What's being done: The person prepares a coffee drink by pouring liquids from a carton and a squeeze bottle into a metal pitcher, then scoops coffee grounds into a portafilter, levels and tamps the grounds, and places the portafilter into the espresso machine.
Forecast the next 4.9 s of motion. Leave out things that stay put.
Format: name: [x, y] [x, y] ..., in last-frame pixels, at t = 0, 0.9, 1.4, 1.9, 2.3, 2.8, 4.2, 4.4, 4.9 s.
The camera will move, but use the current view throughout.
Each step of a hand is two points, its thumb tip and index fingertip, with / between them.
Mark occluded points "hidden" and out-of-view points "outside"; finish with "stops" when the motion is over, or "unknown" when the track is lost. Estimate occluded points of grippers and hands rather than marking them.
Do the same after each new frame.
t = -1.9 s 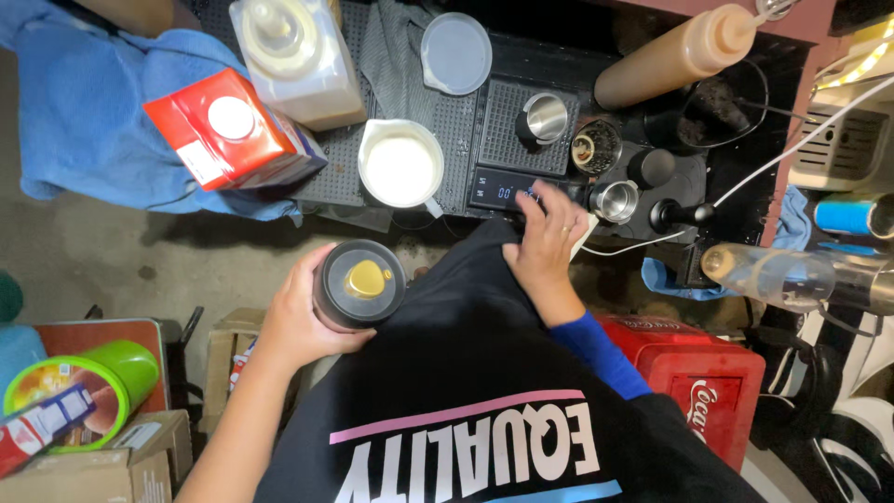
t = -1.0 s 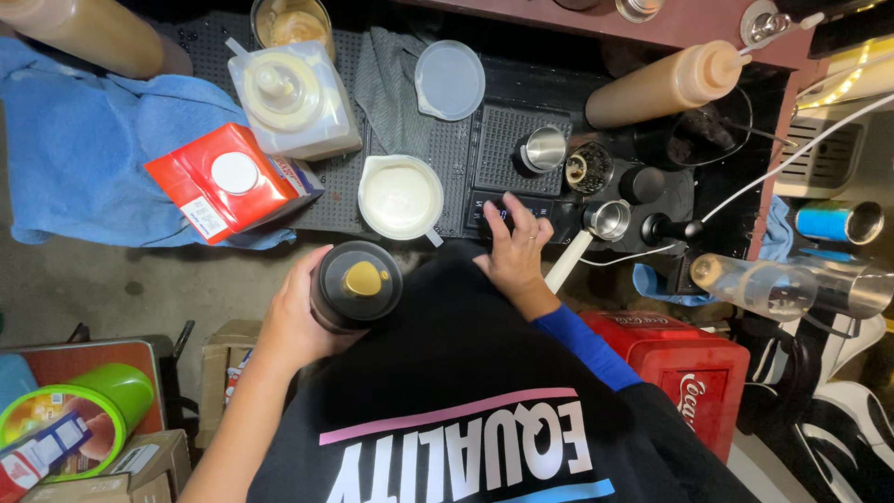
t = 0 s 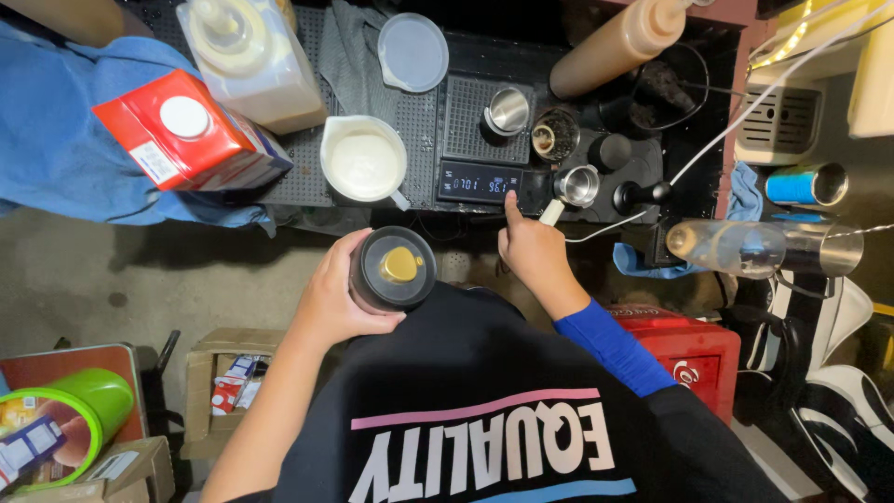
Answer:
clear coffee canister: [384, 281] [453, 307] [385, 277] [347, 290] [443, 286] [481, 241] [425, 240] [426, 240] [462, 264]
black canister lid with gold knob: [397, 265] [493, 307] [419, 30] hidden hidden hidden hidden hidden hidden
long-handled coffee scoop: hidden hidden hidden [339, 287] [409, 263] [486, 236] [513, 102] [520, 138] [461, 275]
left hand: [399, 316]/[365, 231] [459, 342]/[453, 260] [404, 318]/[357, 241] [377, 321]/[299, 256] [439, 317]/[432, 240] [478, 280]/[468, 195] [444, 283]/[392, 205] [444, 284]/[396, 204] [461, 303]/[454, 218]
right hand: [508, 229]/[511, 194] [480, 335]/[467, 263] [402, 111]/outside unknown

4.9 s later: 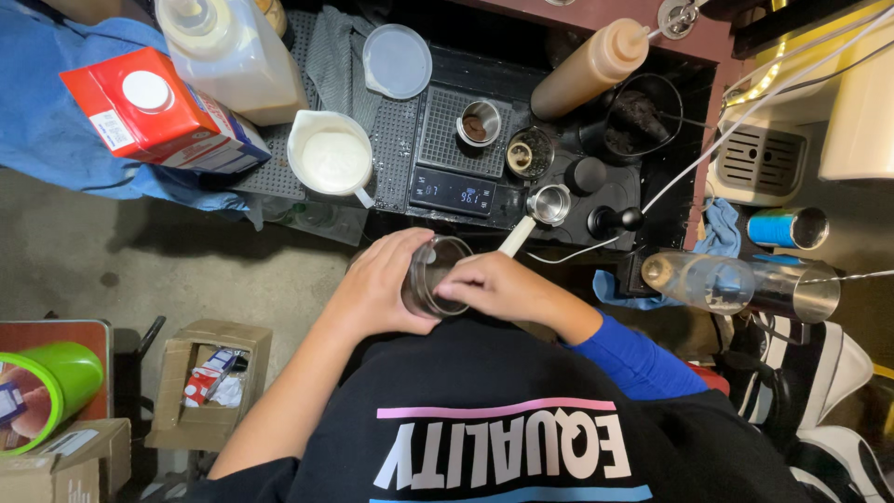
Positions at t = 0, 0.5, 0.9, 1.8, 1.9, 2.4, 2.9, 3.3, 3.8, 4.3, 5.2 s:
clear coffee canister: [436, 278] [434, 246] [433, 238] [441, 240] [441, 242] [441, 241] [447, 231] [448, 232] [448, 233] [451, 228] [416, 259]
long-handled coffee scoop: [436, 289] [451, 233] [486, 194] [508, 146] [509, 135] [516, 121] [487, 196] [506, 134] [514, 123] [503, 172] [414, 260]
left hand: [434, 317]/[430, 234] [442, 293]/[412, 203] [444, 282]/[405, 196] [450, 284]/[415, 200] [450, 286]/[416, 202] [449, 284]/[416, 199] [457, 273]/[421, 191] [456, 276]/[423, 193] [456, 276]/[423, 193] [462, 271]/[427, 190] [425, 306]/[395, 218]
right hand: [449, 291]/[444, 291] [514, 203]/[500, 215] [564, 165]/[549, 177] [569, 167]/[568, 164] [551, 155]/[551, 154] [566, 103]/[561, 115] [538, 192]/[531, 197] [548, 135]/[548, 141] [573, 108]/[561, 122] [558, 159]/[547, 168] outside

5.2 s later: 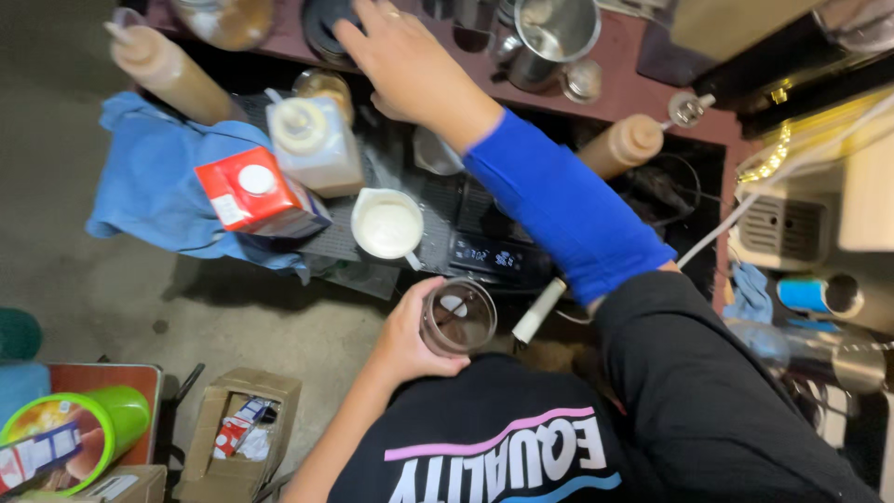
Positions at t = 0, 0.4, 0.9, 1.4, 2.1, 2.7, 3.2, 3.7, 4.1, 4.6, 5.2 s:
clear coffee canister: [457, 319] [428, 331] [506, 362] [528, 374] outside outside [344, 25] stops
black canister lid with gold knob: [332, 28] [320, 27] [584, 356] [616, 441] outside outside hidden hidden hidden hidden hidden
long-handled coffee scoop: [453, 319] [426, 324] hidden hidden hidden hidden hidden hidden hidden hidden hidden
steel and black dosing cup: [513, 200] [513, 200] [513, 200] [513, 200] hidden hidden [515, 203] [593, 331] [621, 339] [606, 320] [580, 288]
white-handled portafilter: [546, 300] [546, 300] [546, 300] [546, 300] [546, 300] [546, 300] [546, 300] [536, 292] [560, 326] [547, 315] [535, 304]
steel filter basket: [585, 269] [585, 269] [585, 269] [585, 269] [585, 269] [585, 269] [585, 269] [555, 261] [583, 302] [559, 289] hidden
left hand: [462, 361]/[437, 280] [438, 376]/[412, 291] [513, 365]/[504, 249] [539, 381]/[544, 277] [333, 8]/outside outside [411, 201]/[382, 166] [513, 300]/[523, 320] [535, 352]/[521, 341] [532, 339]/[517, 341] [516, 309]/[524, 329]
right hand: [378, 94]/[350, 40] [365, 83]/[327, 2] [559, 350]/[521, 272] [526, 296]/[520, 249] outside unknown

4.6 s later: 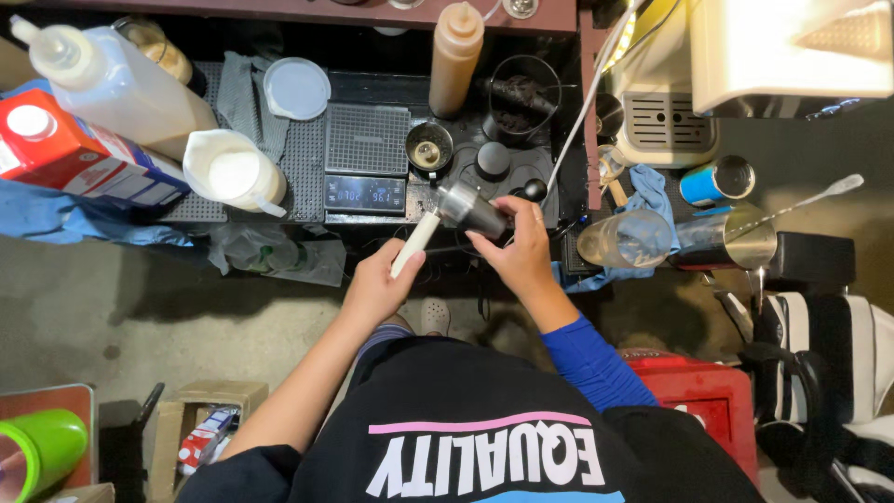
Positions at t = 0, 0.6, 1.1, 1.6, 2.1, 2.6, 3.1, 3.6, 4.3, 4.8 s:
steel and black dosing cup: [475, 214] [455, 193] [452, 195] [460, 196] [478, 205] [467, 199] [467, 191] [478, 171] [480, 154] [480, 154]
white-handled portafilter: [426, 228] [437, 232] [439, 229] [437, 229] [434, 199] [429, 195] [407, 186] [398, 195] [367, 157] [358, 149]
steel filter basket: [444, 204] hidden hidden hidden [462, 185] [456, 182] [432, 168] [419, 173] [401, 137] [397, 131]
left hand: [422, 259]/[412, 266] [425, 244]/[438, 263] [426, 243]/[438, 262] [425, 244]/[434, 261] [417, 234]/[401, 221] [409, 240]/[402, 222] [405, 223]/[404, 228] [381, 227]/[390, 242] [357, 199]/[367, 217] [355, 195]/[362, 213]
right hand: [473, 234]/[495, 200] [433, 198]/[467, 186] [456, 211]/[451, 185] [448, 207]/[472, 187] [460, 216]/[480, 185] [453, 214]/[471, 185] [458, 210]/[480, 168] [464, 193]/[506, 154] [390, 173]/[378, 138] [420, 157]/[395, 107]

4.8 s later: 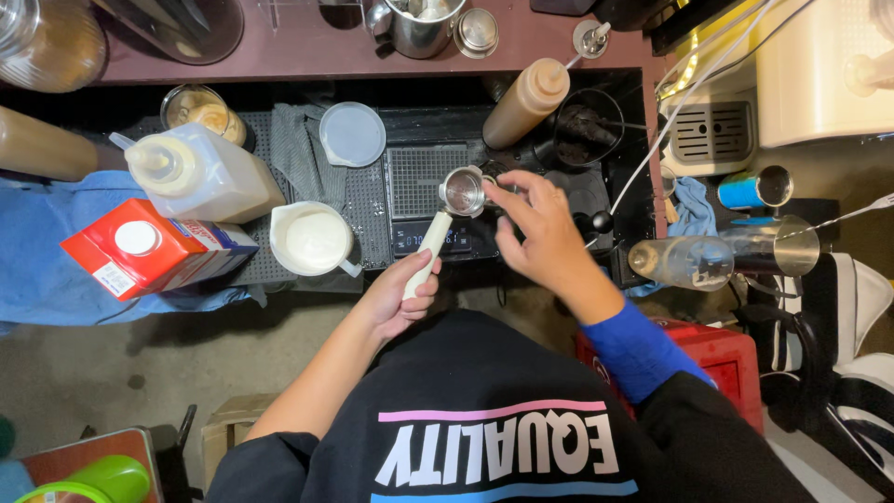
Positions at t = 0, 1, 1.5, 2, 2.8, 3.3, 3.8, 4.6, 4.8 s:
white-handled portafilter: [441, 224] [462, 227] [463, 227] [458, 225] [458, 225] [448, 228] [433, 225] [452, 237] [463, 248]
steel filter basket: [465, 191] [487, 192] [488, 192] [484, 193] [483, 193] [472, 187] [480, 122] outside hidden
steel filter basket: [476, 32] [476, 32] [476, 32] [476, 32] [476, 32] [476, 32] [476, 32] [506, 179] [504, 217]
left hand: [427, 257]/[434, 272] [441, 253]/[449, 270] [441, 253]/[450, 270] [437, 253]/[445, 269] [437, 252]/[445, 270] [427, 252]/[435, 269] [414, 253]/[422, 271] [431, 266]/[440, 282] [444, 275]/[451, 291]
right hand: [504, 229]/[487, 189] [496, 244]/[484, 212] [497, 238]/[489, 216] [497, 230]/[491, 194] [490, 230]/[489, 212] [479, 208]/[480, 200] unknown

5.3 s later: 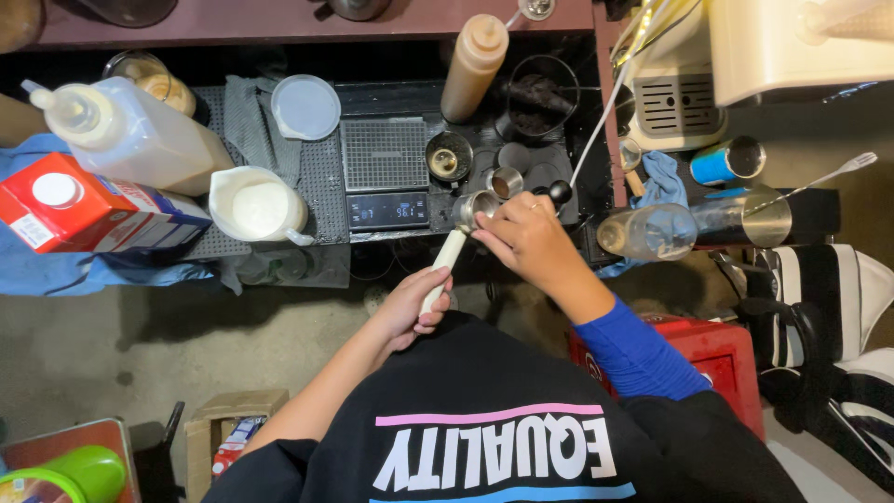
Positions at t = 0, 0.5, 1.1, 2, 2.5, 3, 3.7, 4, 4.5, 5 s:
steel and black dosing cup: [504, 183] [504, 183] [504, 183] [504, 183] [504, 183] [492, 188] [477, 217] [481, 221] [484, 204] [481, 201]
white-handled portafilter: [455, 242] [473, 262] [491, 263] [473, 267] [429, 244] [397, 246] [440, 230] [449, 244] [463, 237] [463, 235]
steel filter basket: [481, 211] [505, 240] [522, 236] [506, 288] [443, 211] [406, 211] [468, 209] hidden hidden hidden
left hand: [443, 271]/[444, 286] [459, 289]/[459, 306] [491, 307]/[472, 302] [426, 256]/[433, 242] [432, 291]/[436, 291] [404, 288]/[407, 293] [425, 271]/[408, 259] [445, 282]/[444, 282] [461, 264]/[463, 269] [461, 263]/[461, 263]
right hand: [478, 238]/[479, 220] [503, 267]/[506, 232] [578, 212]/[557, 163] [558, 198]/[458, 218] [499, 221]/[499, 153] [471, 199]/[503, 179] [469, 237]/[486, 201] [480, 241]/[495, 205] [463, 218]/[491, 192] [474, 218]/[486, 192]

